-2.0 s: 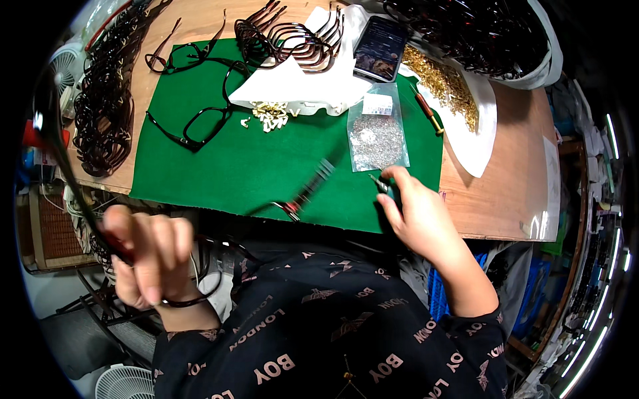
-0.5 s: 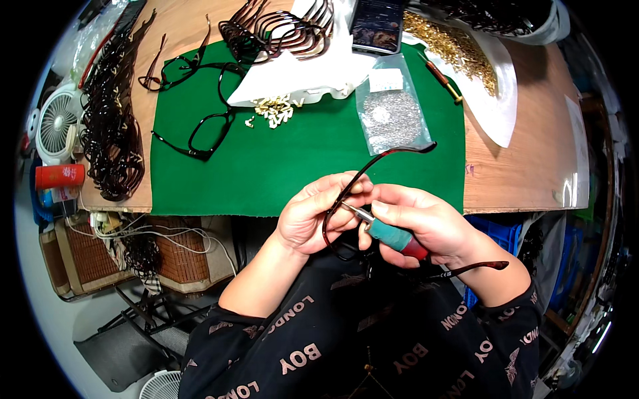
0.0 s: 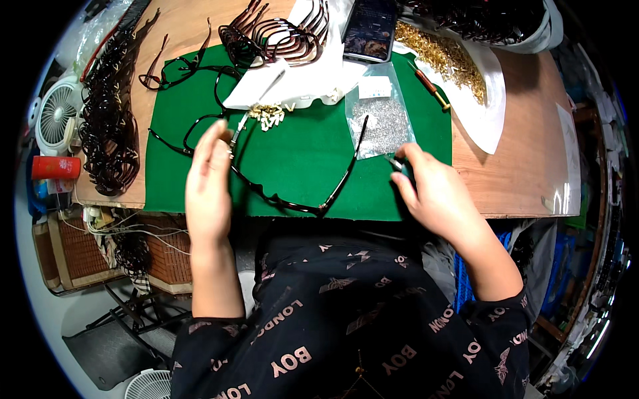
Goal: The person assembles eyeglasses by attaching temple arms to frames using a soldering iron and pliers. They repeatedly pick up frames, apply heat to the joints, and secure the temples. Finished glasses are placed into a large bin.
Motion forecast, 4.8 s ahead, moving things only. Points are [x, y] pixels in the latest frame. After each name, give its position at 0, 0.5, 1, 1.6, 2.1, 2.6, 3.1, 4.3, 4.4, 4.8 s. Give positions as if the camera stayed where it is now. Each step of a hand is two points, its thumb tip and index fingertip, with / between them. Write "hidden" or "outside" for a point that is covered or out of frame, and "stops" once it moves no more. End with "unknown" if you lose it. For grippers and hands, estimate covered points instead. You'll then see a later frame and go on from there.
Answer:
teal and red corded electric tool: [401, 168] [404, 168] [396, 193] [382, 233] [381, 236] [418, 193] [418, 194] [416, 185] [416, 185] [412, 193]
dark tortoiseshell eyeglasses: [275, 199] [252, 198] [340, 272] [358, 266] [368, 264] [171, 138] [176, 82] [308, 215] [308, 219] [298, 221]
dark tortoiseshell eyeglasses: [218, 112] [218, 112] [218, 112] [218, 112] [218, 112] [218, 112] [218, 112] [222, 145] [230, 177] [271, 215]
left hand: [228, 143]/[234, 125] [293, 235]/[300, 204] [227, 216]/[258, 212] [319, 175]/[355, 171] [330, 182]/[362, 182] [191, 154]/[181, 133] [183, 65]/[179, 62] [190, 180]/[191, 172] [198, 206]/[194, 197] [210, 240]/[212, 236]
right hand: [401, 177]/[409, 161] [405, 179]/[403, 158] [400, 194]/[392, 171] [370, 201]/[341, 198] [374, 202]/[347, 206] [417, 164]/[396, 164] [417, 166]/[395, 165] [402, 165]/[406, 154] stops

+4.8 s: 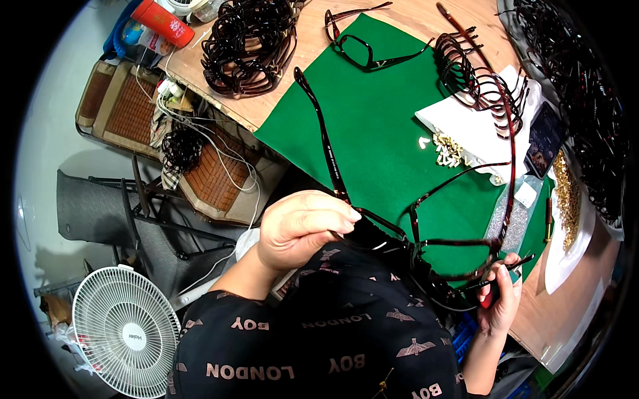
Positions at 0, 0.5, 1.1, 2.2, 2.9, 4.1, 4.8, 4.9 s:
teal and red corded electric tool: [491, 287] [495, 291] [525, 299] [517, 280] [491, 249] [492, 275] [487, 281] [487, 282]
dark tortoiseshell eyeglasses: [419, 261] [420, 263] [433, 289] [376, 47] stops
dark tortoiseshell eyeglasses: [414, 247] [399, 252] [379, 175] [379, 175] [275, 191] [461, 315] [445, 315] [444, 316]
left hand: [343, 231]/[345, 226] [339, 232]/[343, 227] [369, 251]/[383, 155] [269, 31]/[277, 47] [238, 125]/[235, 101] [439, 235]/[458, 265] [456, 236]/[474, 255] [457, 237]/[473, 257]
right hand: [502, 265]/[508, 259] [503, 268]/[508, 261] [523, 285]/[536, 276] [518, 268]/[517, 249] [483, 261]/[493, 237] [490, 282]/[496, 261] [489, 283]/[495, 261] [481, 291]/[481, 268]

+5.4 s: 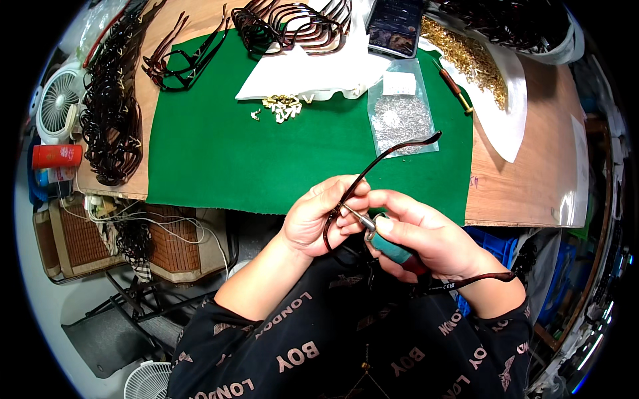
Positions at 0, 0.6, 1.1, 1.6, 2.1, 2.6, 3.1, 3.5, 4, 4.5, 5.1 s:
teal and red corded electric tool: [393, 247] [391, 225] [417, 181] [415, 180] [406, 204] [393, 237] [404, 246] [444, 190] [388, 143] hidden hidden
dark tortoiseshell eyeglasses: [364, 267] [357, 261] [260, 174] [224, 198] [352, 263] [374, 263] [378, 256] [178, 135] hidden hidden hidden
left hand: [332, 179]/[362, 188] [316, 187]/[342, 187] [287, 180]/[279, 147] [232, 272]/[216, 234] [313, 179]/[340, 191] [333, 172]/[363, 173] [345, 210]/[373, 208] [184, 116]/[178, 115] [192, 139]/[168, 124] [178, 154]/[166, 146] [234, 233]/[238, 231]
right hand: [378, 218]/[353, 210] [393, 220]/[384, 203] [416, 189]/[415, 165] [418, 191]/[413, 161] [415, 192]/[408, 170] [382, 202]/[351, 197] [399, 218]/[368, 208] [442, 188]/[427, 157] [403, 158]/[358, 132] [206, 146]/[188, 140] [176, 187]/[166, 184]

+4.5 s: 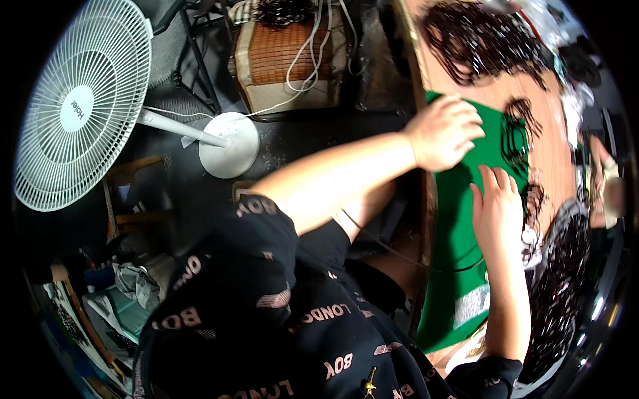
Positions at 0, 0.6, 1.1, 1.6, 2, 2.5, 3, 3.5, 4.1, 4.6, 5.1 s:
left hand: [472, 146]/[479, 134] [323, 137]/[323, 139] [286, 184]/[282, 187] [286, 181]/[281, 186] [287, 180]/[282, 186] [286, 184]/[282, 189] [337, 163]/[338, 161] [352, 157]/[352, 155] [287, 72]/[286, 74] [280, 14]/[274, 18] outside
right hand: [483, 188]/[488, 170] [442, 132]/[438, 113] [444, 136]/[440, 118] [446, 136]/[439, 113] [445, 134]/[438, 113] [445, 135]/[438, 115] [457, 155]/[456, 138] [451, 150]/[448, 133] [446, 150]/[440, 131] [443, 143]/[435, 125] [430, 137]/[427, 116]

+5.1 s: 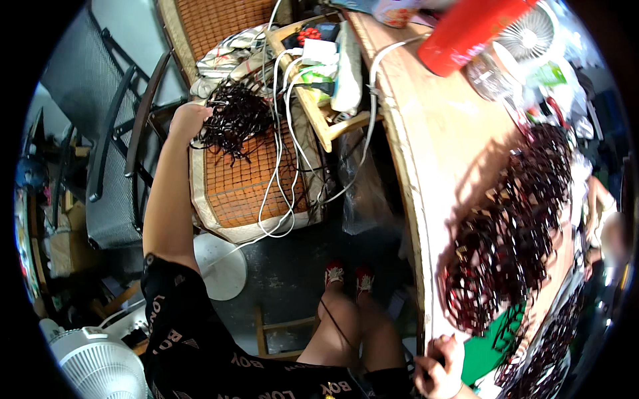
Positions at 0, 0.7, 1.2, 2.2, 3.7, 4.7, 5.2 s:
dark tortoiseshell eyeglasses: hidden outside outside hidden hidden [458, 350] outside
dark tortoiseshell eyeglasses: hidden outside outside [490, 398] stops
left hand: [208, 112]/[206, 114] outside outside outside outside outside outside
right hand: [422, 367]/[421, 358] outside outside outside outside outside outside

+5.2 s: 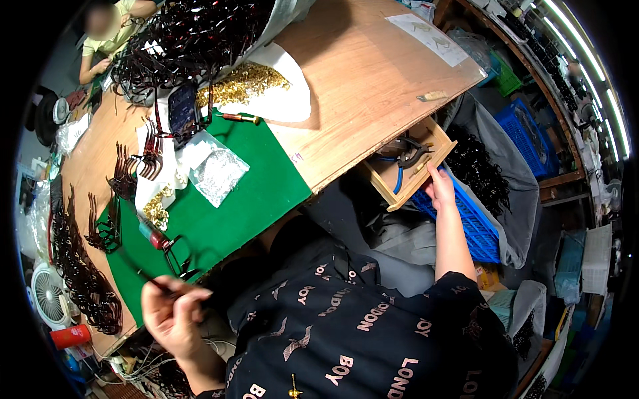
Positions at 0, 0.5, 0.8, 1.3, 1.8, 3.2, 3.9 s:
dark tortoiseshell eyeglasses: [182, 271] [220, 252] [216, 254] [186, 243] [168, 261] [188, 275] [194, 277]
wooden drawer: [411, 165] [367, 179] stops
dark-handled pliers: [411, 158] [411, 158] [411, 158] [408, 154] [431, 138] [223, 270] [233, 269]
left hand: [183, 296]/[165, 278] [271, 248]/[255, 224] [254, 247]/[241, 214] [193, 265]/[184, 240] [198, 277]/[177, 248] [222, 289]/[206, 250] [224, 290]/[206, 251]
right hand: [429, 163]/[434, 161] [270, 248]/[264, 243] [255, 244]/[245, 240] [411, 143]/[421, 145] [438, 137]/[445, 128] [262, 265]/[228, 252] [260, 269]/[243, 253]

